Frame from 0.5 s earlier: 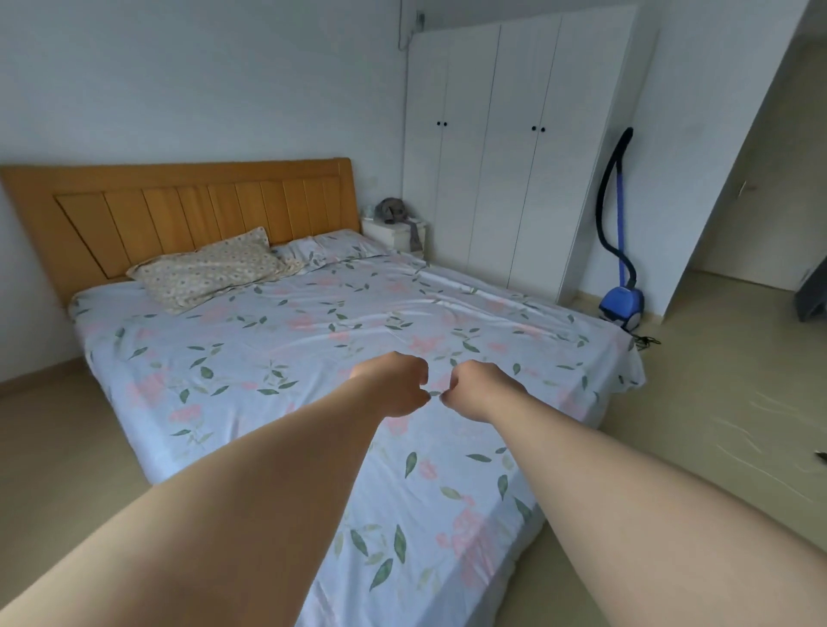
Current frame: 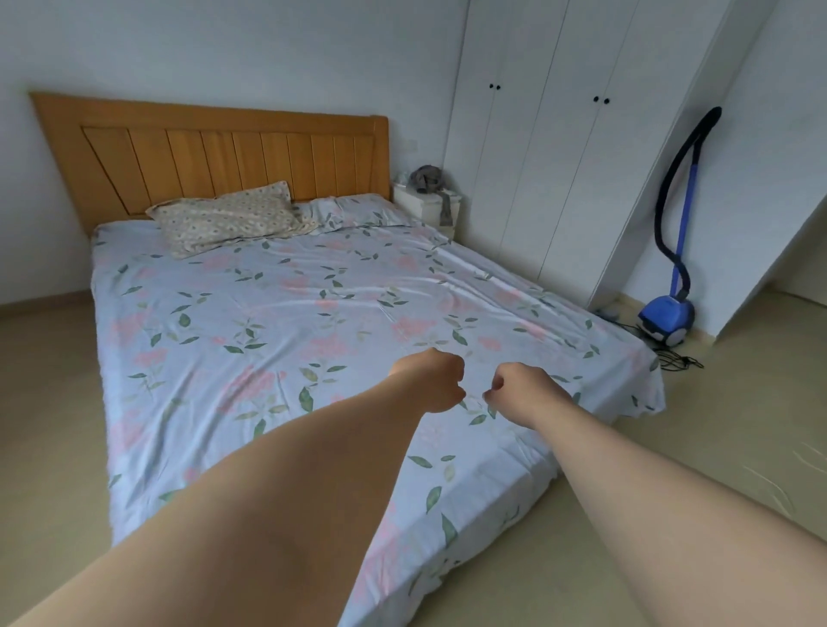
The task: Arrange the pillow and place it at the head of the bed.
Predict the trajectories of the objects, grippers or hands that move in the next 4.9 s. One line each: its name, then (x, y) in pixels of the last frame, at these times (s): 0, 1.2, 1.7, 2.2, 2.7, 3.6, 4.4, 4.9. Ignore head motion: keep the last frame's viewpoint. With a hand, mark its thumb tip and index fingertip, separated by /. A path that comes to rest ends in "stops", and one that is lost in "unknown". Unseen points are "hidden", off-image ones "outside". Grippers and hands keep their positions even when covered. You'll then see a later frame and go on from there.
light blue floral bed sheet: (342, 323) (342, 323) (409, 394) (400, 364) (403, 367) (289, 350) stops
left hand: (461, 379)/(459, 368) (504, 407)/(499, 407) (499, 442)/(499, 440) (512, 443)/(497, 430) (509, 439)/(500, 439) (557, 323)/(548, 326) (703, 297)/(691, 302) (684, 271)/(675, 274)
right hand: (492, 389)/(495, 393) (524, 396)/(520, 398) (517, 423)/(508, 429) (524, 419)/(519, 427) (530, 431)/(532, 425) (572, 330)/(562, 326) (718, 302)/(705, 305) (700, 275)/(696, 277)

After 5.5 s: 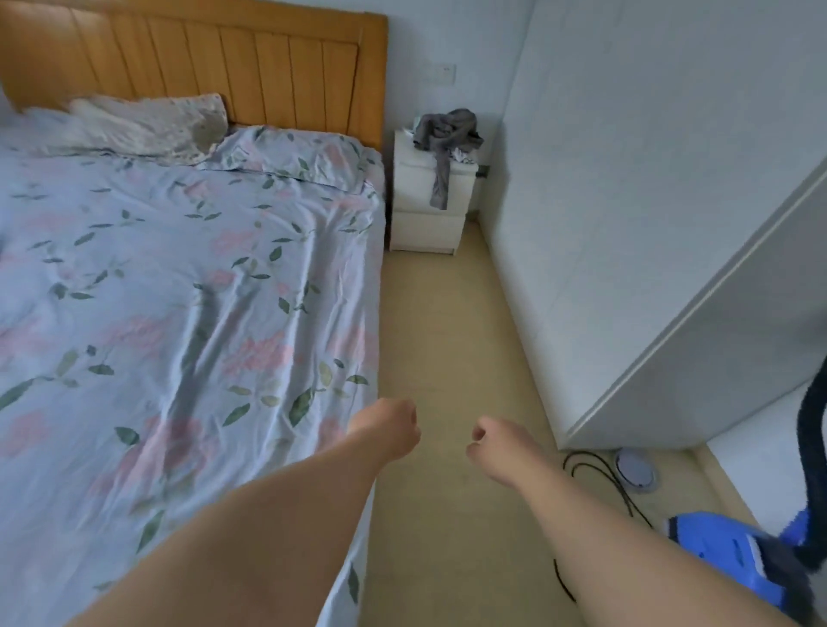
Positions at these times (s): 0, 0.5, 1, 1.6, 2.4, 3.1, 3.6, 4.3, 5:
light blue floral bed sheet: (162, 317) (162, 317) (162, 317) (162, 317) (209, 326) (263, 329) (283, 337) (292, 276) (311, 247)
left hand: (409, 423)/(411, 420) (352, 349)/(353, 351) (283, 311)/(275, 312) (242, 333)/(226, 335) (263, 347)/(237, 351) (366, 373)/(335, 368) (361, 393)/(359, 390) (365, 301)/(347, 305) (366, 275)/(359, 275)
right hand: (474, 441)/(473, 437) (411, 345)/(408, 344) (327, 287)/(320, 290) (262, 311)/(251, 316) (264, 346)/(241, 341) (370, 360)/(342, 359) (369, 344)/(363, 353) (356, 282)/(344, 290) (364, 249)/(359, 257)

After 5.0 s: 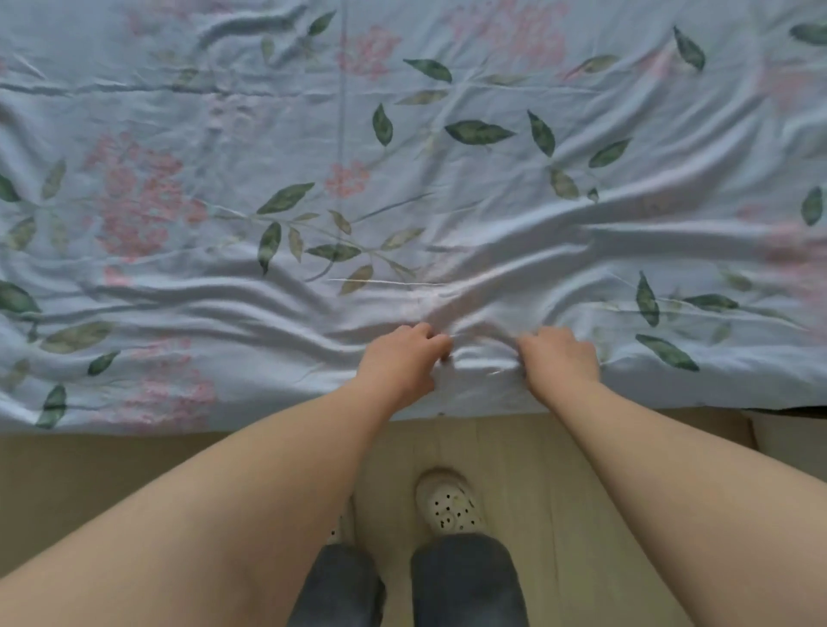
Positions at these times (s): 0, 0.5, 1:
light blue floral bed sheet: (375, 181) (661, 174) outside
left hand: (432, 372)/(440, 352) (569, 380)/(576, 340) (645, 370)/(637, 343)
right hand: (541, 354)/(525, 343) (676, 361)/(659, 329) (746, 364)/(726, 363)

